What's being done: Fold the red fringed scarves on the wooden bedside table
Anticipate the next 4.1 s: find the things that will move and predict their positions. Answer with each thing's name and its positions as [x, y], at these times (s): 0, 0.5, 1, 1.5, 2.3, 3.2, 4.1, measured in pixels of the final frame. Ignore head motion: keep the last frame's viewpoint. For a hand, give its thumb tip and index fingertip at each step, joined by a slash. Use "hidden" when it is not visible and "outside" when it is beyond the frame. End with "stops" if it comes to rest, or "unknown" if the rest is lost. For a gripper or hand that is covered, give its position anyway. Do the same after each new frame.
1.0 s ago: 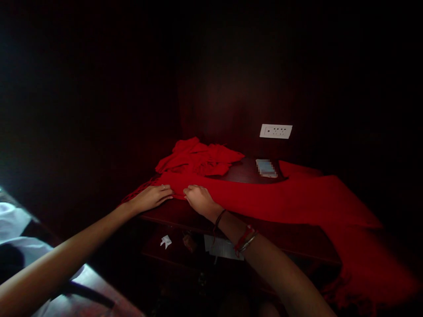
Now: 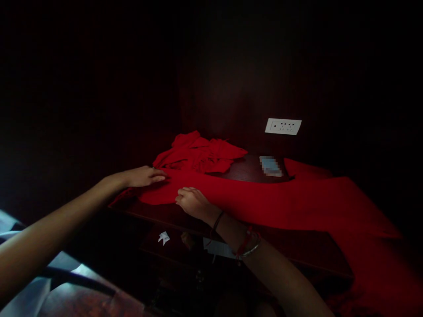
long red fringed scarf: [258, 203] [259, 204] [257, 203] [255, 204] [262, 199] [251, 203] [245, 195]
left hand: [165, 182]/[169, 179] [174, 184]/[182, 175] [176, 186]/[182, 176] [172, 188]/[180, 180] [176, 182]/[181, 176] [242, 186]/[241, 182] [234, 183]/[233, 182]
right hand: [178, 203]/[180, 203] [177, 207]/[178, 208] [177, 207]/[179, 208] [179, 208]/[179, 209] [202, 195]/[202, 194] [268, 229]/[265, 219] [243, 216]/[241, 215]

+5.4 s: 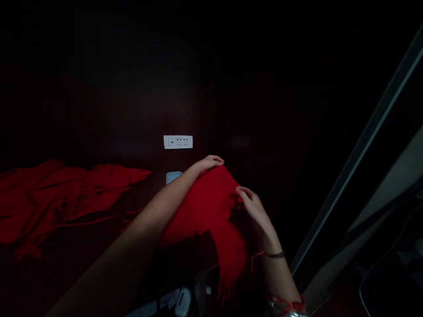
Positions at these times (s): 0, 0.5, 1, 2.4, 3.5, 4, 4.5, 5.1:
long red fringed scarf: [204, 203] [204, 206] [192, 209] [193, 206] [192, 209] [158, 223] [107, 245] [109, 239]
left hand: [222, 164]/[224, 164] [218, 174]/[218, 171] [150, 216]/[156, 202] [158, 215]/[164, 213] [155, 240]/[166, 229] unknown
right hand: [238, 192]/[235, 189] [239, 205]/[238, 199] [184, 243]/[177, 230] [210, 246]/[203, 240] [238, 197]/[241, 192] [201, 194]/[199, 184] [192, 239]/[183, 222] [189, 235]/[188, 233]

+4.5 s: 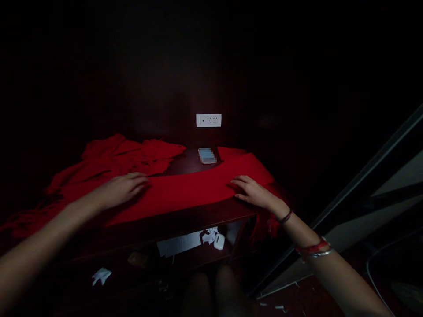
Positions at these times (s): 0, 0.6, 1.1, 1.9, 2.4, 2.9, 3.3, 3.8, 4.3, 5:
long red fringed scarf: [178, 193] [175, 190] [169, 187] [197, 183] [233, 178] [235, 178] [216, 184] [207, 183] [209, 179] [240, 162]
left hand: [94, 233]/[109, 224] [207, 197]/[213, 194] [213, 187]/[212, 188] [219, 147]/[222, 144] [254, 148]/[256, 147] [251, 153]/[250, 150] [216, 170]/[215, 163] [182, 177]/[183, 172] [186, 174]/[187, 174] [237, 134]/[238, 136]
right hand: [235, 195]/[228, 183] [231, 193]/[228, 193] [232, 197]/[228, 196] [243, 179]/[240, 178] [279, 176]/[278, 173] [277, 180]/[272, 176] [255, 188]/[249, 179] [214, 201]/[213, 201] [208, 198]/[207, 199] [270, 161]/[266, 160]

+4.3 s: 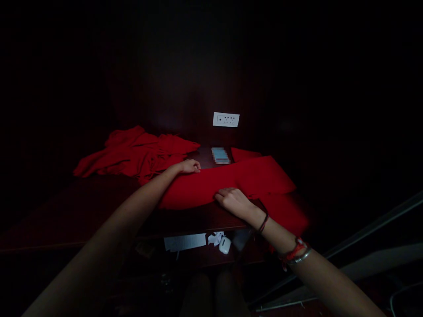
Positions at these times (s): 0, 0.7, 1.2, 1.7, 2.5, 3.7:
long red fringed scarf: [221, 180] [257, 166] [257, 176] [258, 175] [244, 144] [192, 191]
left hand: [198, 172]/[199, 172] [256, 136]/[256, 138] [265, 156]/[261, 159] [265, 167]/[262, 167] [250, 127]/[261, 103] [171, 183]/[171, 177]
right hand: [220, 199]/[218, 200] [291, 168]/[287, 167] [284, 176]/[287, 176] [276, 181]/[280, 179] [268, 146]/[265, 133] [202, 208]/[198, 186]

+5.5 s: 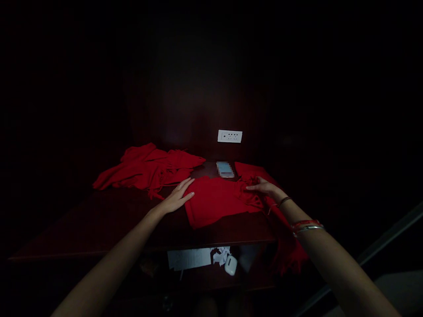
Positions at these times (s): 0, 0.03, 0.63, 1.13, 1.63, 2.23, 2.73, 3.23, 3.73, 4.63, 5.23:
long red fringed scarf: [218, 199] [219, 199] [225, 195] [187, 192] [202, 198] [200, 196] [199, 191] [196, 192] [200, 200] stops
left hand: [193, 193]/[194, 180] [193, 192]/[194, 179] [191, 195]/[185, 174] [114, 184]/[120, 166] [198, 197]/[198, 187] [195, 214]/[202, 205] [206, 209]/[206, 209] [209, 216]/[215, 212] [204, 207]/[204, 193] [193, 199]/[192, 190] [192, 199]/[189, 189]

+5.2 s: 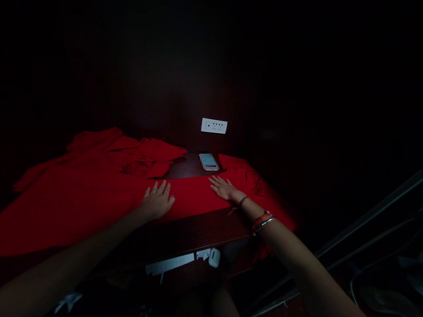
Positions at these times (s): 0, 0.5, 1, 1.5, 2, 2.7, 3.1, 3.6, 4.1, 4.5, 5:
left hand: [173, 197]/[169, 186] [172, 197]/[168, 185] [173, 197]/[168, 185] [173, 197]/[168, 185] [170, 192]/[166, 183] [158, 210]/[166, 195] [134, 221]/[151, 212] [146, 215]/[150, 213] [150, 216]/[153, 218] [153, 223]/[155, 223] [167, 206]/[169, 195]
right hand: [210, 186]/[209, 179] [231, 188]/[228, 177] [258, 196]/[250, 187] [243, 194]/[239, 185] [198, 194]/[195, 182] [183, 208]/[178, 196] [177, 221]/[169, 212] [174, 220]/[173, 211] [177, 210]/[178, 212] [178, 217]/[173, 217] [184, 219]/[177, 203]

